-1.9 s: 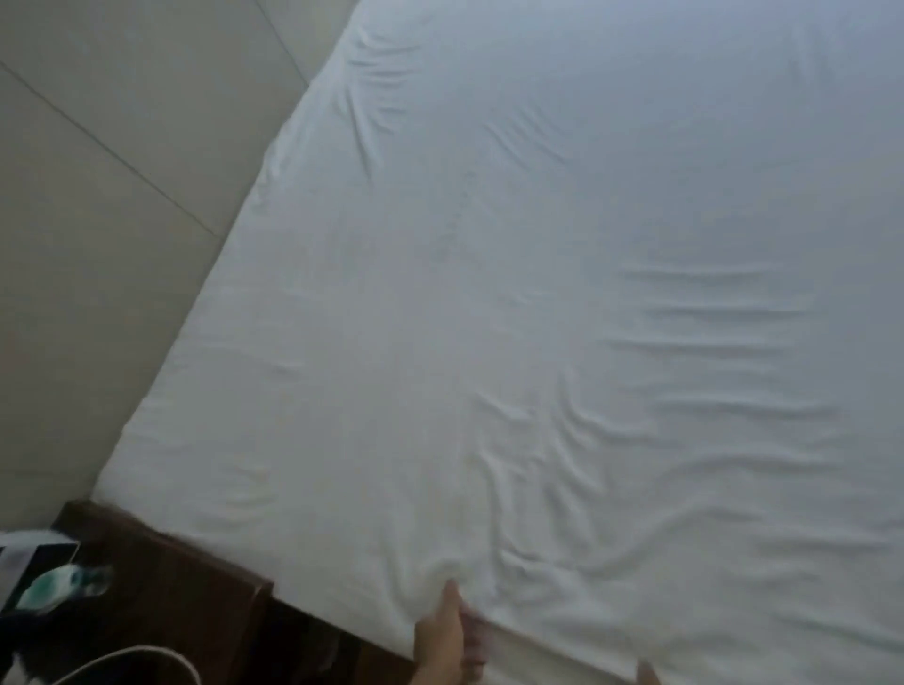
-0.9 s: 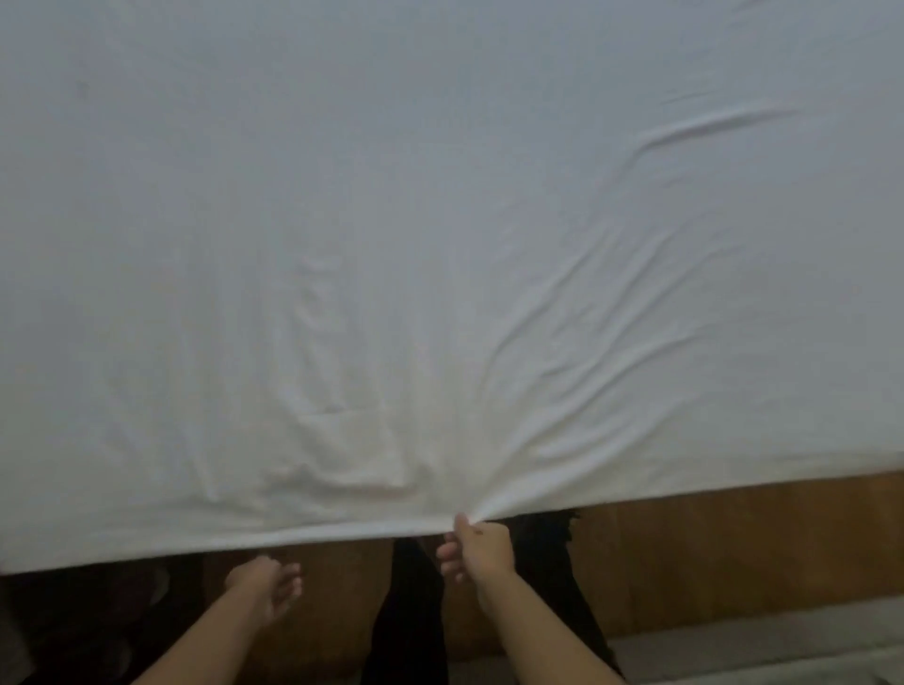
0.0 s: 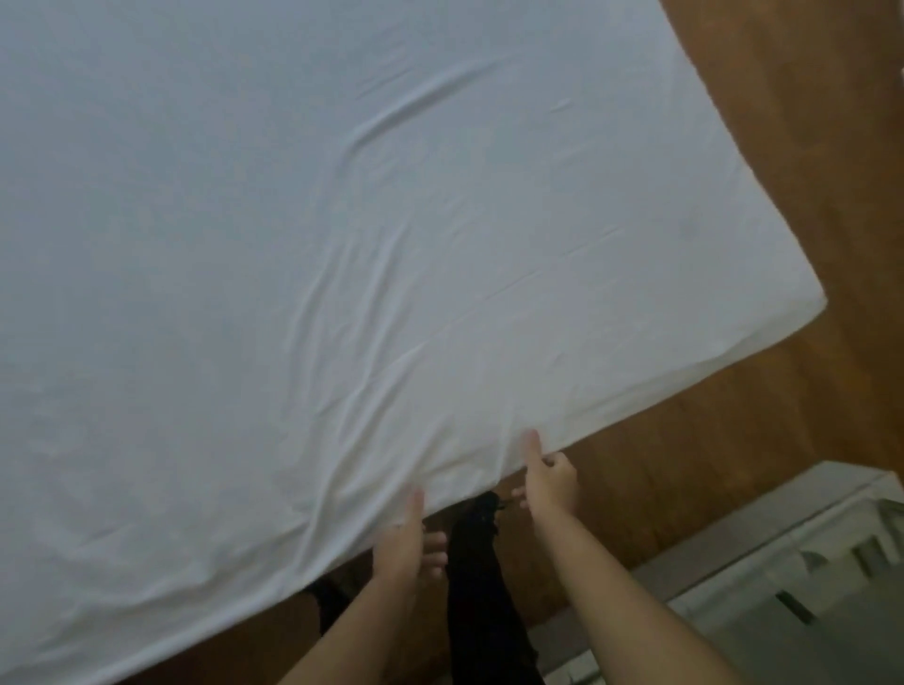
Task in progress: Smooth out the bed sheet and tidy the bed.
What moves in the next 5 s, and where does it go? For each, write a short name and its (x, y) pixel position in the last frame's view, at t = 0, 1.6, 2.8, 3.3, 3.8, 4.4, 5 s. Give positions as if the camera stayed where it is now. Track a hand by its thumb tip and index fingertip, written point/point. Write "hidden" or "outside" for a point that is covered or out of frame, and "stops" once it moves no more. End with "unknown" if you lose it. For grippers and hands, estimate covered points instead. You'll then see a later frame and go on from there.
white bed sheet: (325, 240) (183, 188) stops

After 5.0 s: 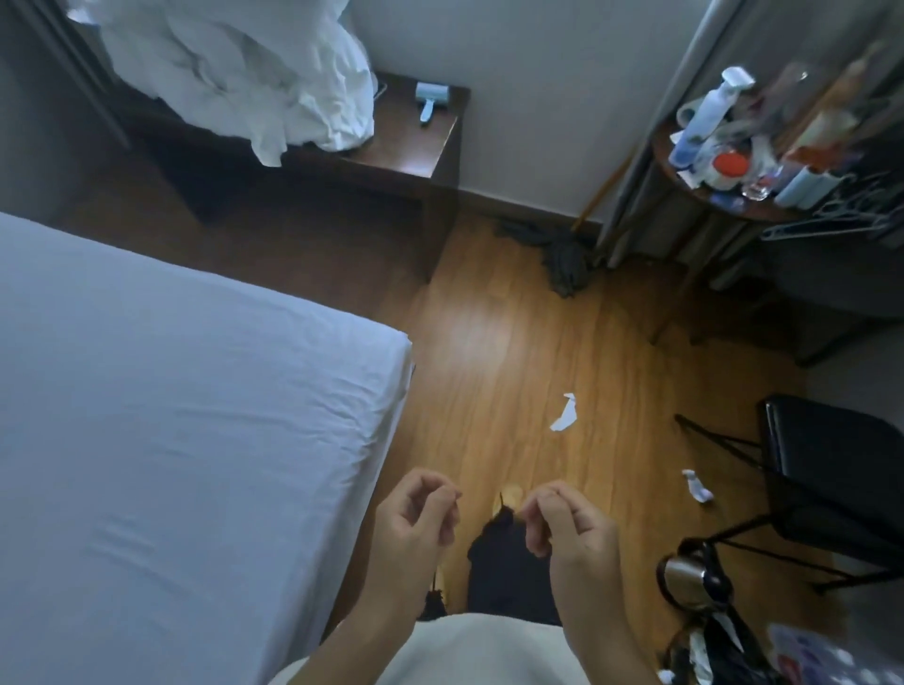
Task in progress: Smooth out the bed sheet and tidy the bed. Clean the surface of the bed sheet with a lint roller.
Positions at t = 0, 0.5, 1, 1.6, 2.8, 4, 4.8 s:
light blue lint roller: (431, 97) (431, 97) (431, 97) (431, 97) (436, 59) (378, 44) (211, 64)
left hand: (449, 489)/(457, 508) (480, 186)/(489, 192) (456, 89)/(464, 90) (434, 60)/(437, 58) (442, 18)/(415, 13) outside (190, 78)/(182, 73)
right hand: (539, 491)/(520, 529) (546, 175)/(540, 188) (506, 82)/(501, 81) (433, 89)/(438, 96) (446, 49)/(445, 40) (386, 8)/(390, 31) (197, 12)/(217, 57)

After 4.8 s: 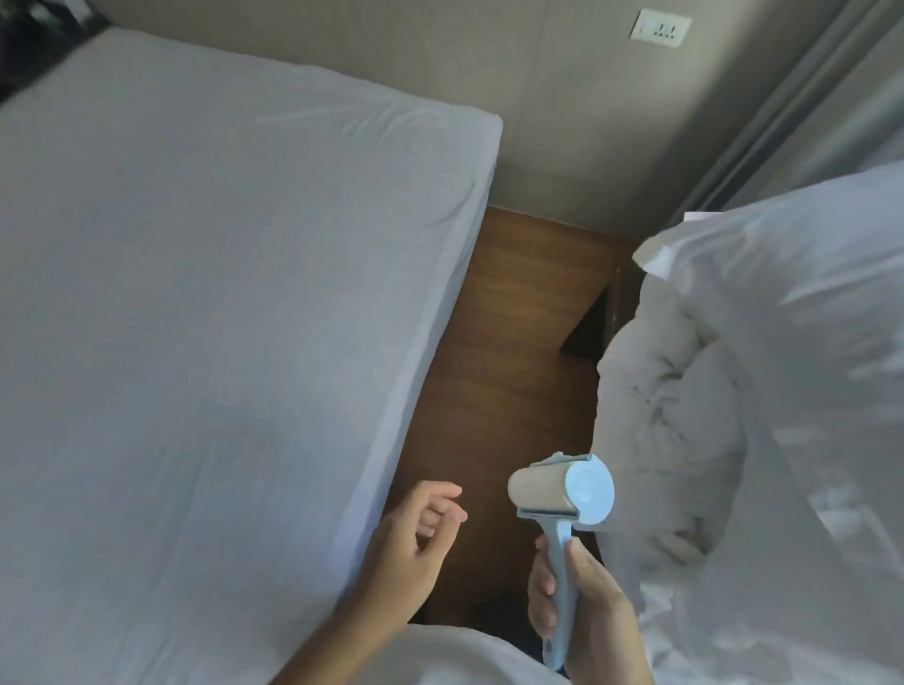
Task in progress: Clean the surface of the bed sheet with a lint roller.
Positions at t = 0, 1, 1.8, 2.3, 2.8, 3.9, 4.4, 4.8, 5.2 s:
light blue lint roller: (561, 499) (569, 138) (526, 113) (433, 124) (410, 133) (427, 153) (466, 148) (386, 149) (485, 172)
left hand: (454, 514)/(462, 497) (510, 161)/(508, 154) (470, 85)/(458, 84) (454, 174)/(411, 164) (455, 176)/(412, 169) (455, 180)/(412, 168) (456, 178)/(414, 169) (451, 179)/(411, 184) (453, 175)/(412, 182)
right hand: (565, 546)/(528, 550) (577, 108)/(559, 137) (556, 110)/(560, 125) (443, 111)/(442, 112) (420, 127)/(414, 125) (439, 143)/(430, 141) (473, 131)/(466, 129) (395, 142)/(386, 141) (494, 156)/(484, 151)

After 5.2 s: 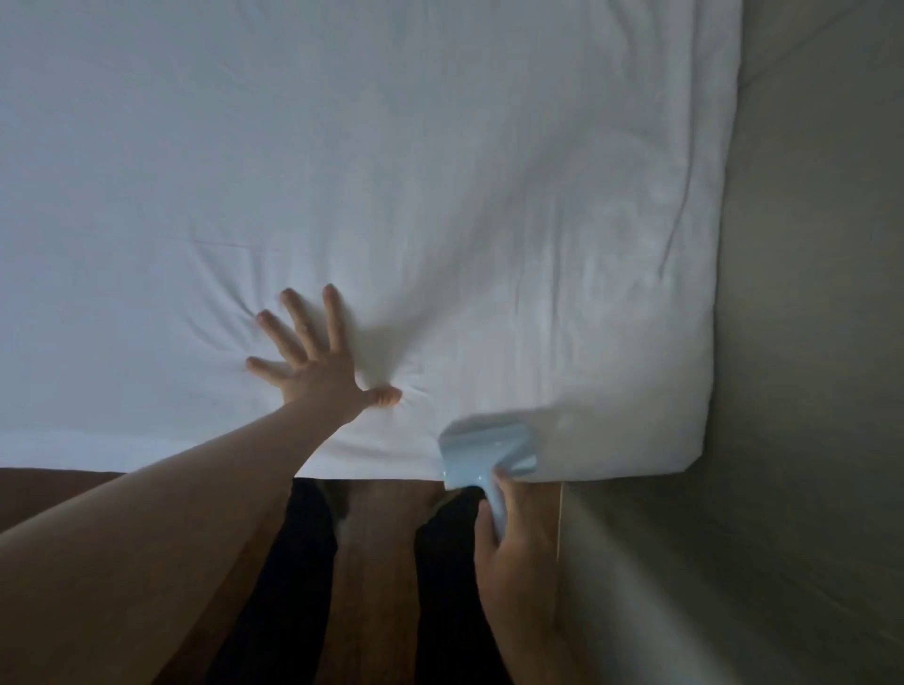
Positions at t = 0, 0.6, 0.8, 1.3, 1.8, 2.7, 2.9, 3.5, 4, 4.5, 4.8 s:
light blue lint roller: (487, 460) (463, 195) (458, 297) (404, 309) (327, 266) (66, 217) (81, 380) outside outside outside outside
left hand: (406, 394)/(325, 288) (336, 454)/(318, 331) (336, 450)/(317, 329) (235, 379)/(179, 253) (231, 373)/(174, 258) outside outside outside outside outside outside
right hand: (472, 516)/(490, 477) (460, 221)/(473, 201) (449, 330)/(464, 305) (387, 346)/(412, 324) (324, 298)/(339, 282) (61, 243)/(91, 235) (64, 413)/(96, 395) outside outside outside outside

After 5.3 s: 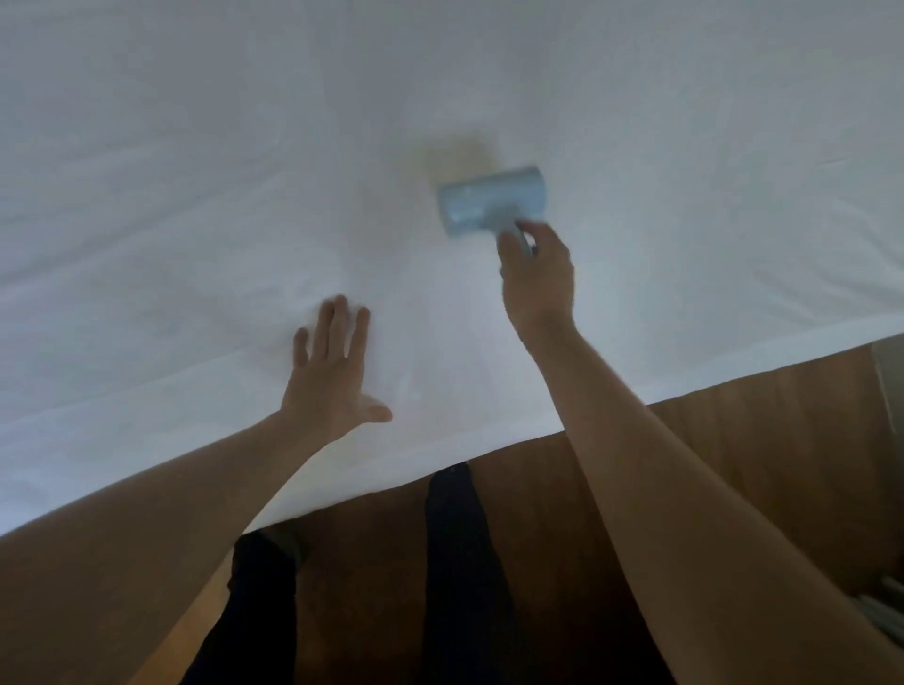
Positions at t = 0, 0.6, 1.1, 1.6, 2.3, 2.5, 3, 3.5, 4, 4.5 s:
light blue lint roller: (494, 206) (478, 418) (252, 184) (335, 423) (107, 326) (167, 453) outside (5, 530) outside (12, 590)
left hand: (393, 413)/(356, 307) (386, 401)/(324, 315) (253, 410)/(200, 332) (76, 445)/(32, 382) outside outside outside outside outside outside
right hand: (507, 230)/(507, 227) (488, 453)/(493, 430) (260, 203)/(265, 185) (346, 458)/(352, 433) (115, 356)/(129, 328) (171, 499)/(184, 465) outside (1, 574)/(26, 539) outside (2, 640)/(33, 594)

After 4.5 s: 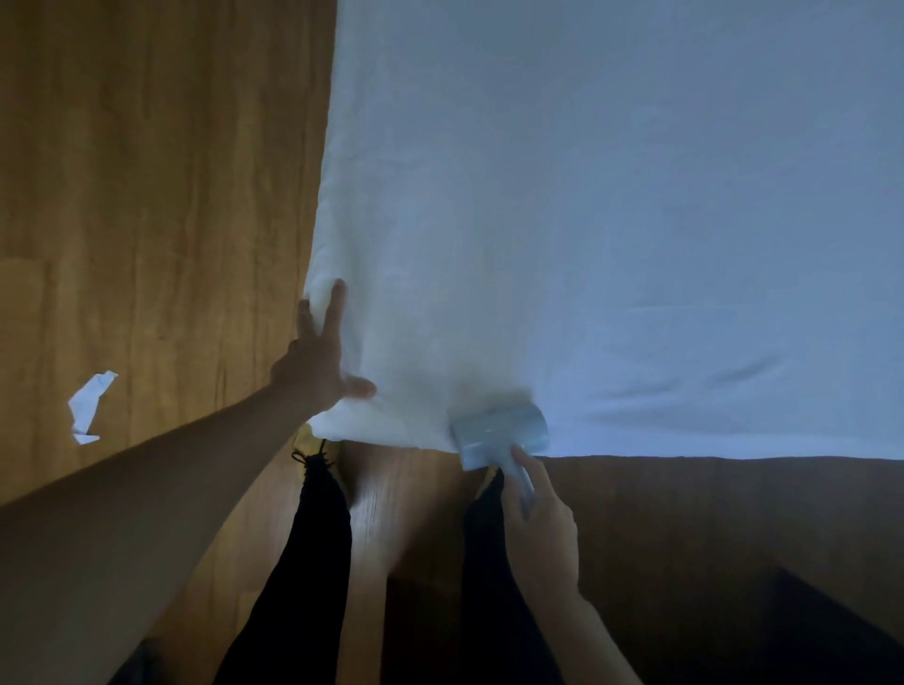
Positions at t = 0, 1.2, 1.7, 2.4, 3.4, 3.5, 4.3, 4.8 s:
light blue lint roller: (500, 439) (523, 465) (614, 278) (506, 232) (498, 142) (426, 142) outside outside
left hand: (377, 394)/(340, 281) (355, 380)/(384, 318) (438, 219)/(527, 152) (454, 162)/(533, 122) (408, 74)/(490, 32) (417, 42)/(500, 11) outside outside
right hand: (506, 477)/(510, 448) (520, 488)/(530, 472) (615, 293)/(599, 304) (480, 227)/(476, 245) (463, 141)/(446, 140) (384, 137)/(359, 127) outside outside

